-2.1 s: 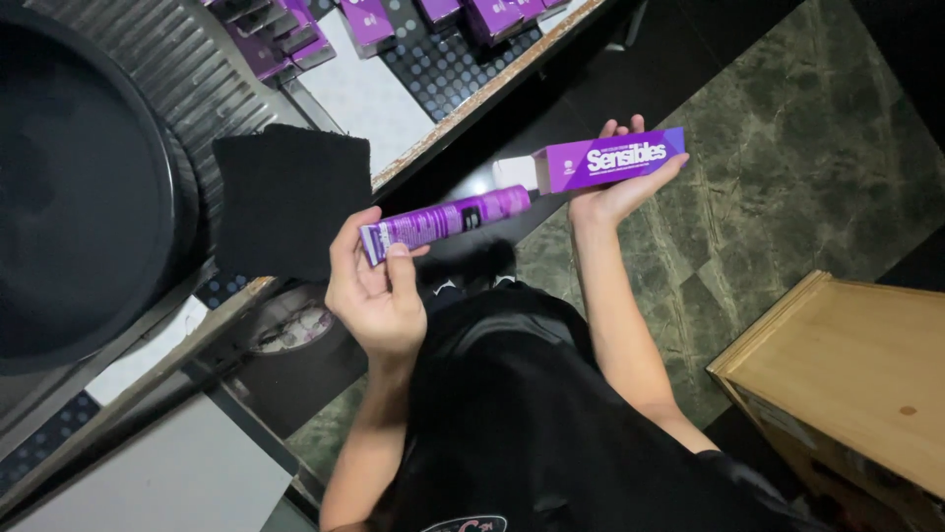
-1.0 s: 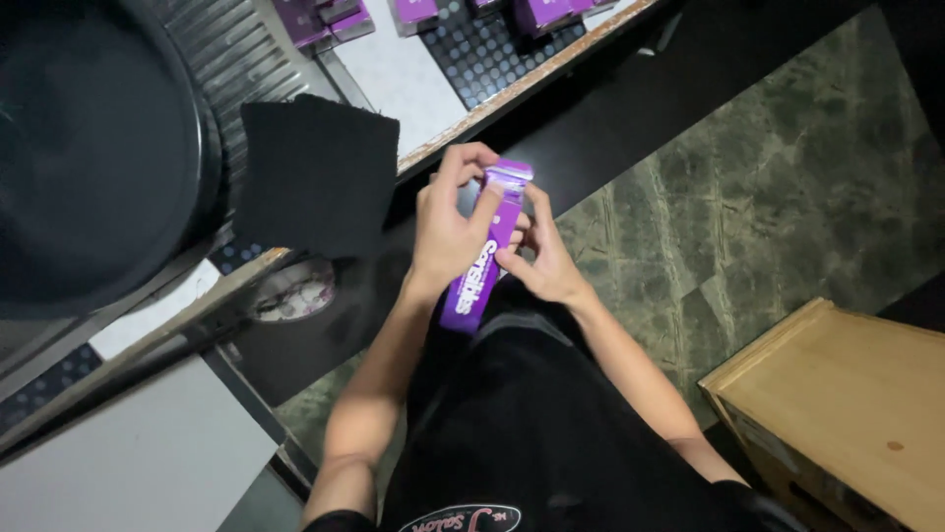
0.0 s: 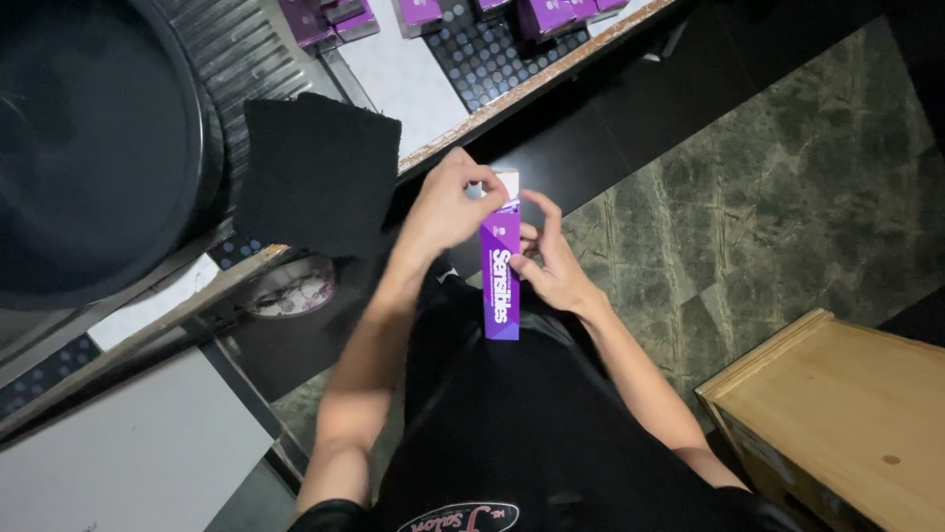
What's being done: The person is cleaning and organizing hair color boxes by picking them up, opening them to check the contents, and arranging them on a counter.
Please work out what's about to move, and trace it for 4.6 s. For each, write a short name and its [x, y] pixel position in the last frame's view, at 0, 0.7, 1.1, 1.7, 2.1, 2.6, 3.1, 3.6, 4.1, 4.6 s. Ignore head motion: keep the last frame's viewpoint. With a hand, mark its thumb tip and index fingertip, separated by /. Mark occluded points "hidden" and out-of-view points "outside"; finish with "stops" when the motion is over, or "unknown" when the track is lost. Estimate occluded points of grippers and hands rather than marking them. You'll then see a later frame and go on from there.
purple Sensibles hair color box: [502, 273] [487, 278] [484, 286] [477, 284] [458, 281] [382, 84] outside outside outside outside
stack of purple hair color boxes: [421, 15] [421, 15] [421, 15] [421, 15] [421, 15] [421, 15] [421, 15] [411, 13] outside [393, 7]
left hand: [504, 197]/[498, 198] [482, 205]/[471, 205] [477, 206]/[482, 198] [476, 212]/[488, 207] [459, 225]/[473, 173] [446, 135]/[395, 126] [448, 67]/[399, 24] [433, 99]/[410, 63] [423, 105]/[429, 89] [464, 61]/[454, 15]
right hand: [508, 259]/[522, 197] [491, 267]/[500, 213] [496, 267]/[510, 209] [501, 259]/[503, 206] [483, 246]/[495, 183] [460, 115]/[455, 69] [429, 10]/outside [394, 3]/outside outside [503, 62]/[503, 31]

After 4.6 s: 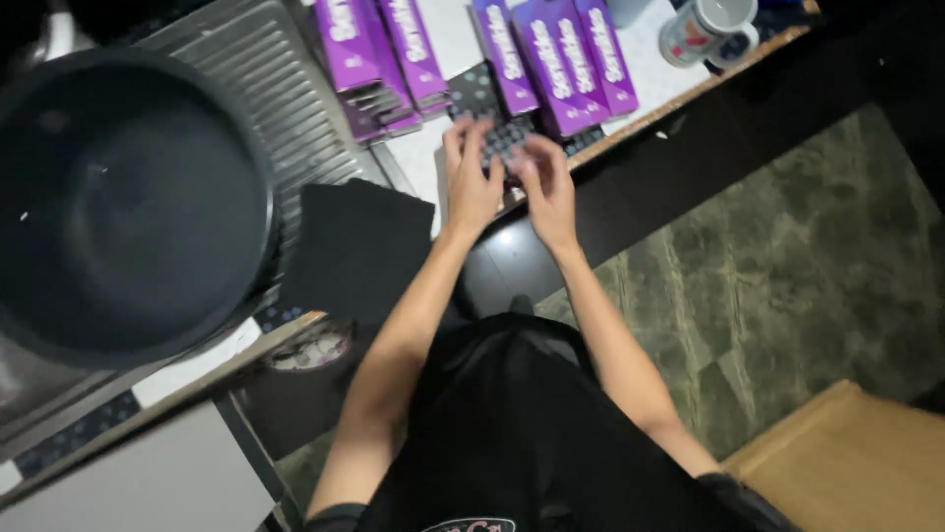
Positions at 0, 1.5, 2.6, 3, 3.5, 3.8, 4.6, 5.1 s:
purple Sensibles box marked 0.11: [505, 53] [587, 263] [620, 271] [628, 278] [513, 267] [488, 277] [549, 285] [561, 298]
purple hair color tube: hidden hidden hidden hidden [455, 290] [435, 300] [506, 262] [478, 249]
purple Sensibles hair color box: [605, 53] [605, 53] [605, 53] [605, 53] [613, 96] [591, 94] [571, 127] [571, 127]
purple Sensibles hair color box: [549, 68] [549, 68] [549, 68] [549, 68] [549, 68] [534, 109] [510, 133] [510, 133]
purple Sensibles hair color box: [579, 61] [579, 61] [579, 61] [579, 61] [590, 97] [561, 103] [540, 129] [540, 129]
left hand: [493, 157]/[487, 123] [533, 308]/[545, 282] [554, 305]/[557, 280] [547, 303]/[553, 277] [454, 300]/[448, 299] [434, 310]/[428, 314] [466, 253]/[466, 252] [406, 249]/[403, 247]
right hand: [527, 162]/[528, 137] [657, 227]/[617, 209] [695, 275]/[698, 248] [729, 303]/[722, 266] [586, 103]/[610, 81] [544, 117]/[566, 95] [542, 314]/[543, 260] [564, 298]/[556, 289]

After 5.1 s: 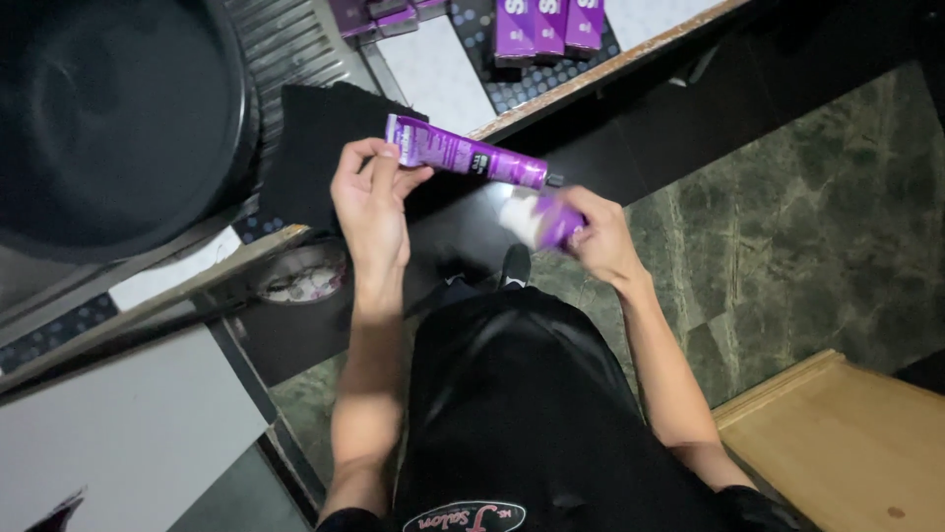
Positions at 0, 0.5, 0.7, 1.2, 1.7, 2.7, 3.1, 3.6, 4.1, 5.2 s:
purple Sensibles box marked 0.11: [555, 223] [525, 256] [536, 242] [545, 234] [558, 230] [534, 231] [475, 234] [499, 223] [554, 228] [549, 240]
purple hair color tube: [470, 157] [525, 189] [534, 195] [520, 208] [520, 196] [525, 211] [463, 220] [463, 212] [515, 201] [513, 211]
left hand: [390, 151]/[387, 148] [481, 205]/[483, 204] [475, 205]/[473, 179] [508, 205]/[514, 203] [521, 208]/[512, 204] [453, 189]/[477, 186] [398, 214]/[422, 200] [439, 222]/[437, 205] [512, 212]/[518, 204] [508, 226]/[522, 197]
right hand: [559, 219]/[551, 211] [508, 200]/[520, 126] [493, 208]/[505, 184] [489, 222]/[513, 194] [502, 215]/[521, 186] [486, 219]/[498, 198] [429, 236]/[434, 206] [442, 227]/[454, 199] [500, 215]/[511, 188] [494, 226]/[513, 200]

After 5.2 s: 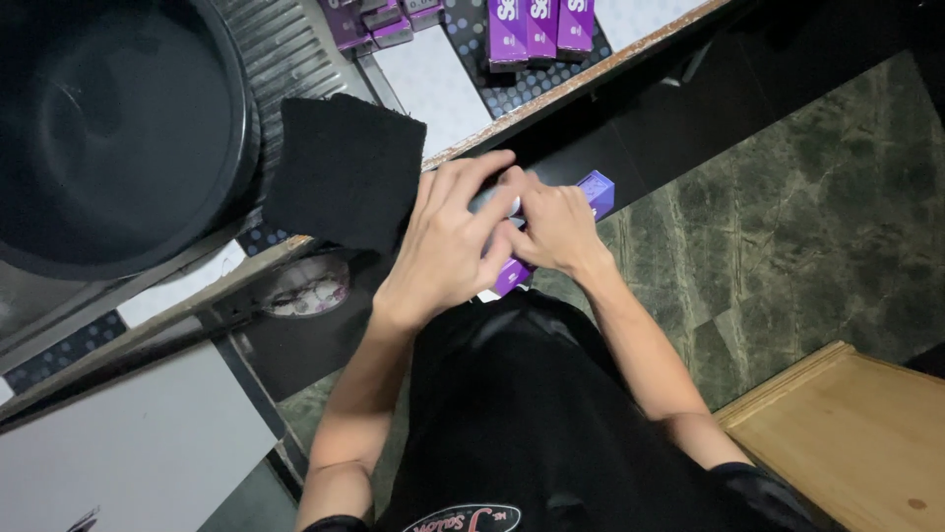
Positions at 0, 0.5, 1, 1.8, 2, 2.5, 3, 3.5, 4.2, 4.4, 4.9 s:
purple Sensibles box marked 0.11: [549, 233] [547, 250] [541, 262] [546, 288] [548, 290] [535, 287] [542, 244] [528, 247] [523, 266] [514, 270] [514, 275]
purple hair color tube: [512, 205] [512, 206] [534, 211] [541, 191] [538, 190] [512, 176] [507, 198] [477, 201] [419, 220] [464, 203] [521, 226]
left hand: [508, 219]/[521, 189] [515, 207]/[505, 198] [485, 196]/[485, 173] [521, 187]/[511, 166] [514, 185]/[507, 167] [485, 176]/[484, 159] [555, 211]/[511, 176] [519, 192]/[485, 184] [449, 217]/[411, 198] [502, 201]/[461, 182] [509, 220]/[502, 228]
right hand: [494, 222]/[512, 196] [498, 232]/[505, 204] [525, 189]/[522, 183] [571, 235]/[561, 207] [576, 231]/[542, 223] [563, 223]/[528, 222] [592, 185]/[536, 197] [523, 256]/[527, 221] [518, 250]/[551, 212] [513, 258]/[541, 217] [514, 246]/[540, 208]

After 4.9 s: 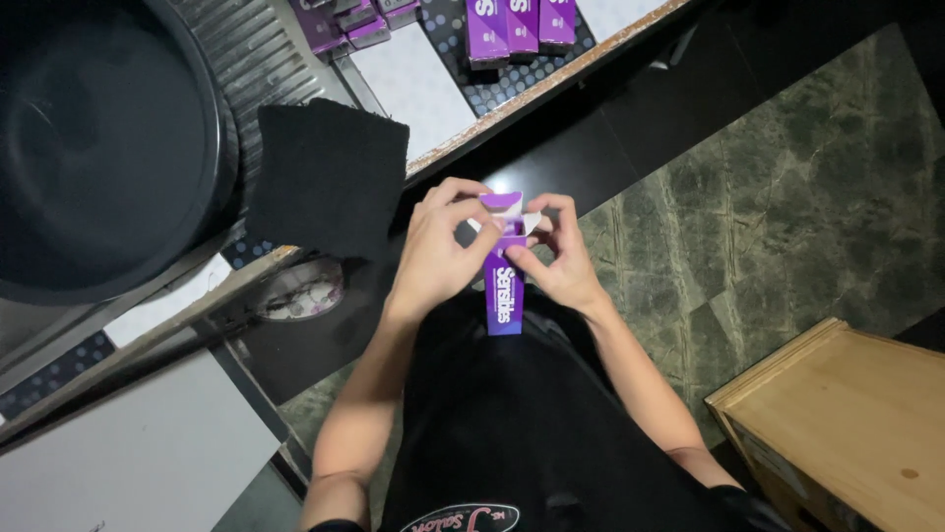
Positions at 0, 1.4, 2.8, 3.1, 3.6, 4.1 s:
purple Sensibles box marked 0.11: [505, 281] [486, 289] [628, 7] outside [631, 46] [631, 46]
left hand: [498, 226]/[491, 234] [477, 237]/[488, 222] [565, 262]/[566, 247] [523, 254]/[523, 248] [529, 248]/[530, 246] [525, 245]/[521, 223]
right hand: [505, 250]/[529, 209] [491, 243]/[504, 209] [636, 9]/outside outside [580, 9]/outside [552, 114]/[542, 78]

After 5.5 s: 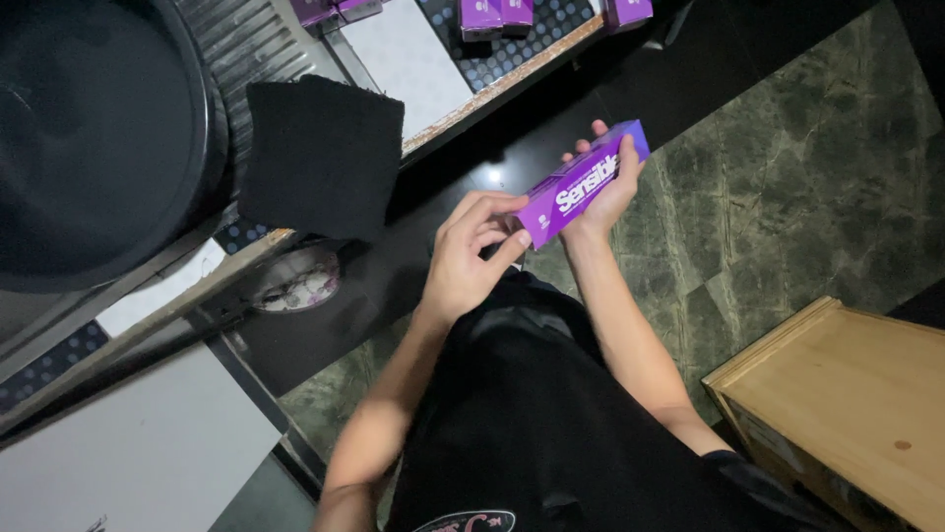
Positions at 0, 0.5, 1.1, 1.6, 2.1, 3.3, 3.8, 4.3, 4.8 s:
purple Sensibles hair color box: [582, 185] [576, 177] [585, 171] [621, 152] [677, 154] [641, 155] [589, 170] [544, 236] [522, 260]
purple hair color tube: hidden hidden hidden hidden [523, 182] [489, 171] [515, 189] [478, 182] [512, 204]
left hand: [527, 236]/[529, 202] [485, 219]/[520, 194] [526, 236]/[540, 240] [528, 210]/[538, 197] [490, 190]/[508, 184] [424, 185]/[425, 184] [518, 195]/[501, 188] [480, 183]/[491, 183] [515, 207]/[521, 190]
right hand: [624, 138]/[620, 135] [621, 133]/[592, 123] [634, 124]/[605, 114] [681, 121]/[718, 92] [777, 138]/[810, 116] [704, 133]/[684, 129] [663, 145]/[634, 127] [636, 205]/[589, 230] [497, 275]/[498, 235]

